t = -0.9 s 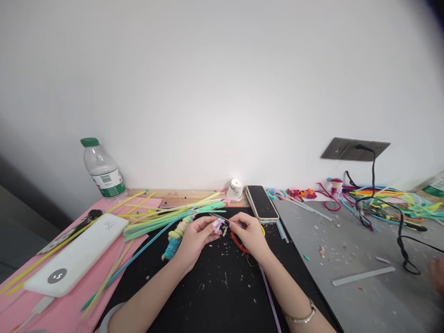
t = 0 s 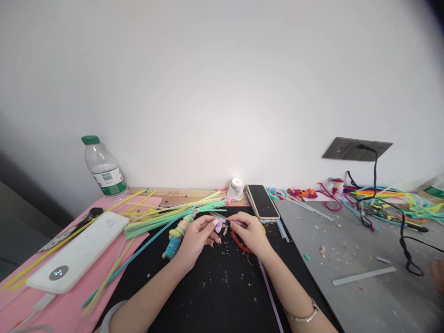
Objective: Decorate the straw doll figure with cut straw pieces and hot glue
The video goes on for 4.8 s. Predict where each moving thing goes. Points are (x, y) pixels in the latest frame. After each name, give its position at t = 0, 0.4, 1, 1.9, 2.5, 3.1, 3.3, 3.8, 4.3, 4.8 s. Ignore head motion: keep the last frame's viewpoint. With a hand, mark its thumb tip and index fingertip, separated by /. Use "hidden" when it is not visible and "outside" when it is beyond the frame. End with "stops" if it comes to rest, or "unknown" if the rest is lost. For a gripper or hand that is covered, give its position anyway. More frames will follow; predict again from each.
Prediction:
purple pipe cleaner with coiled end: (219, 224) (219, 224) (218, 225) (221, 233) (220, 228) (225, 240) (223, 237) (222, 242) (227, 254) (227, 250)
left hand: (220, 220)/(220, 223) (220, 221)/(221, 220) (218, 221)/(220, 221) (224, 231)/(224, 229) (221, 226)/(219, 226) (228, 238)/(225, 239) (225, 234)/(223, 234) (223, 237)/(219, 238) (232, 251)/(229, 250) (232, 249)/(228, 248)
right hand: (230, 222)/(225, 222) (230, 222)/(225, 222) (230, 222)/(226, 222) (228, 226)/(228, 227) (229, 221)/(226, 224) (225, 230)/(224, 231) (226, 227)/(223, 226) (229, 221)/(222, 232) (225, 234)/(228, 231) (226, 233)/(228, 230)

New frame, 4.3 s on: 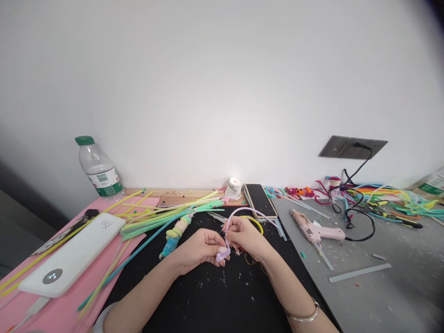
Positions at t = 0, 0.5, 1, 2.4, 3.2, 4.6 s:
purple pipe cleaner with coiled end: (224, 253) (224, 250) (224, 247) (218, 231) (218, 225) (221, 227)
left hand: (229, 250)/(226, 250) (229, 249)/(225, 247) (228, 244)/(221, 236) (220, 227)/(221, 228) (220, 227)/(218, 221) (221, 226)/(223, 226)
right hand: (222, 234)/(225, 231) (223, 233)/(226, 230) (224, 228)/(227, 229) (221, 225)/(226, 230) (223, 220)/(226, 225) (226, 219)/(232, 233)

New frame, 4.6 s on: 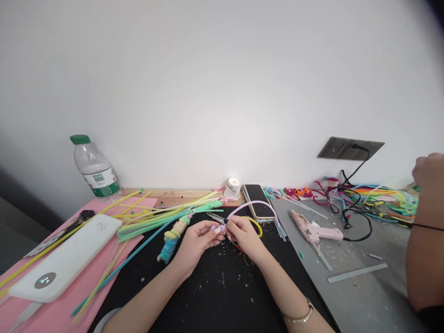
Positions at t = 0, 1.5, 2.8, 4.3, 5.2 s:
left hand: (220, 228)/(221, 228) (222, 236)/(220, 238) (215, 224)/(217, 225) (218, 227)/(221, 228) (219, 229)/(222, 231)
right hand: (225, 221)/(230, 235) (224, 228)/(224, 235) (221, 229)/(227, 230) (223, 228)/(219, 226) (223, 230)/(219, 228)

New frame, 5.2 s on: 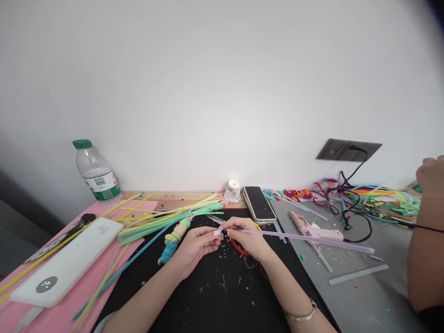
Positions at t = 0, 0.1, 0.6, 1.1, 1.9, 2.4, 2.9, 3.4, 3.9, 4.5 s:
right hand: (224, 232)/(220, 230) (224, 232)/(220, 231) (224, 233)/(220, 231) (226, 229)/(221, 228) (226, 228)/(230, 230) (226, 228)/(230, 231) (222, 233)/(226, 237) stops

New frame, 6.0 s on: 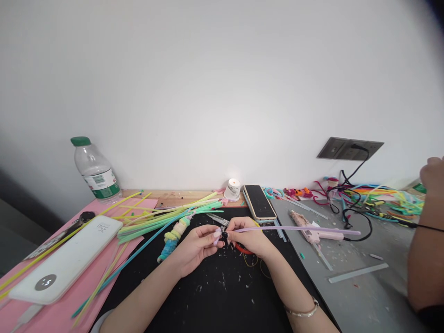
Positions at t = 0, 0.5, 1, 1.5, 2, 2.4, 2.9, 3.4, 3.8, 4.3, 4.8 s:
right hand: (225, 234)/(229, 237) (224, 232)/(228, 234) (221, 236)/(222, 232) (218, 238)/(210, 233) (220, 236)/(215, 233) (225, 227)/(221, 225) (222, 228)/(221, 228) (222, 226)/(221, 220) (224, 225)/(221, 227) stops

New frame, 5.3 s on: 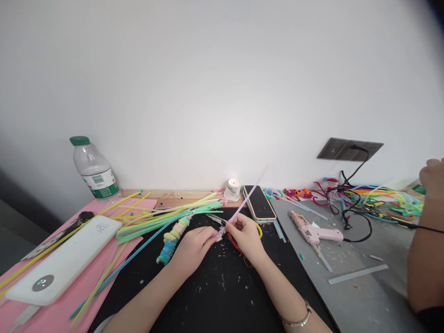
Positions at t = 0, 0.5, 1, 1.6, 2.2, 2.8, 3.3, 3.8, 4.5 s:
purple pipe cleaner with coiled end: (220, 234) (220, 237) (220, 232) (221, 232) (224, 245) (221, 235) (221, 234) (219, 232) (215, 231)
pink hot glue gun: (314, 232) (314, 232) (314, 232) (314, 232) (314, 232) (314, 232) (312, 232) (309, 219) (247, 225)
left hand: (217, 236)/(220, 242) (222, 242)/(221, 240) (220, 232)/(218, 231) (222, 234)/(219, 229) (226, 247)/(222, 244) (223, 236)/(226, 233) (222, 234)/(226, 229) (220, 233)/(224, 227) (218, 230)/(210, 226)
right hand: (225, 222)/(229, 228) (225, 223)/(229, 227) (226, 221)/(228, 226) (226, 223)/(228, 228) (222, 227)/(227, 231) (305, 220)/(302, 211) (320, 230)/(311, 221) (313, 226)/(307, 215) (245, 235)/(240, 230)

